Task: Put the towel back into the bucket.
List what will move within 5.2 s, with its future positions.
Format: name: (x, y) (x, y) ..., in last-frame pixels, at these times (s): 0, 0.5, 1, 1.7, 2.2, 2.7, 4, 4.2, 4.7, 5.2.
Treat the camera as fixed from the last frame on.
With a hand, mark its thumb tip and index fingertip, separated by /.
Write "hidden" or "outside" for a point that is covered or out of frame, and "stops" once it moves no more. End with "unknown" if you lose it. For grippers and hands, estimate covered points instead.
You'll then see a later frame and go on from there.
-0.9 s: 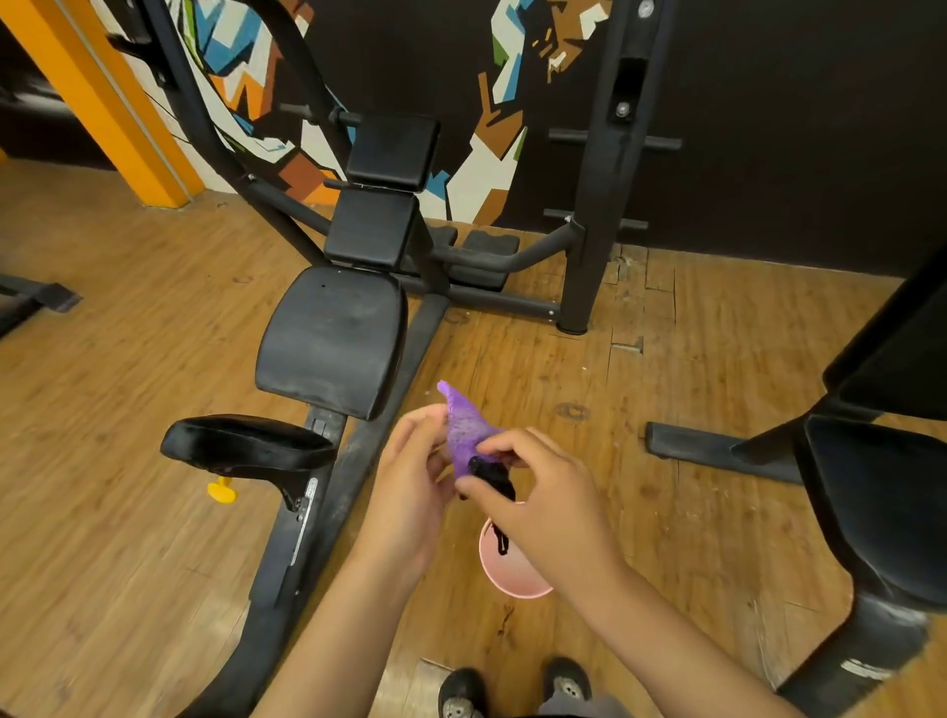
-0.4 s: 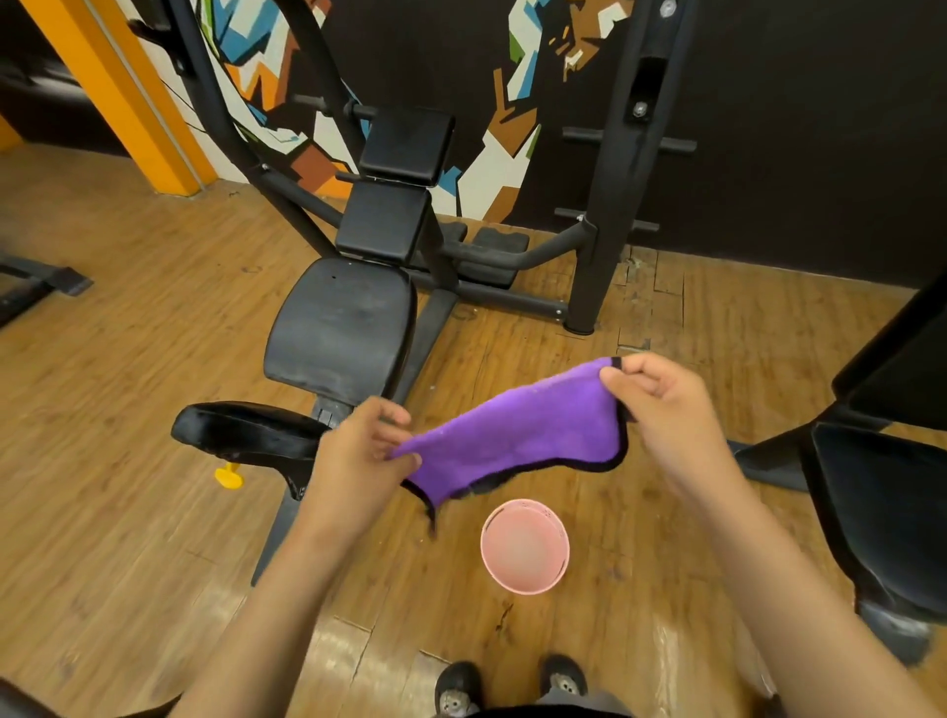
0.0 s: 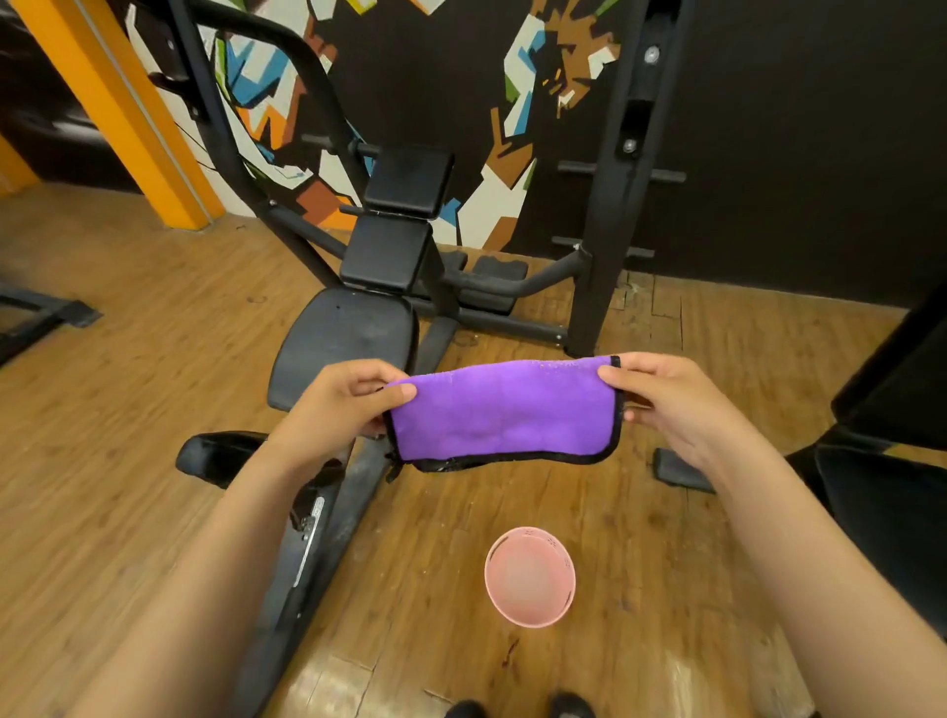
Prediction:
purple towel with black trim: (503, 413) (494, 349) (517, 310) (514, 285) (507, 378) (496, 397) (504, 534) (499, 574) (487, 582) (489, 588)
left hand: (411, 394)/(411, 399) (417, 343)/(404, 312) (404, 313)/(413, 317) (382, 266)/(385, 275) (477, 327)/(469, 324) (520, 364)/(509, 338) (470, 517)/(473, 519) (469, 562)/(470, 562) (466, 582)/(466, 572) (477, 597)/(477, 597)
right hand: (594, 365)/(586, 368) (598, 299)/(585, 304) (618, 230)/(604, 238) (657, 230)/(638, 256) (550, 316)/(545, 335) (517, 331)/(500, 353) (530, 527)/(528, 519) (520, 566)/(519, 558) (502, 571)/(500, 567) (501, 577)/(499, 584)

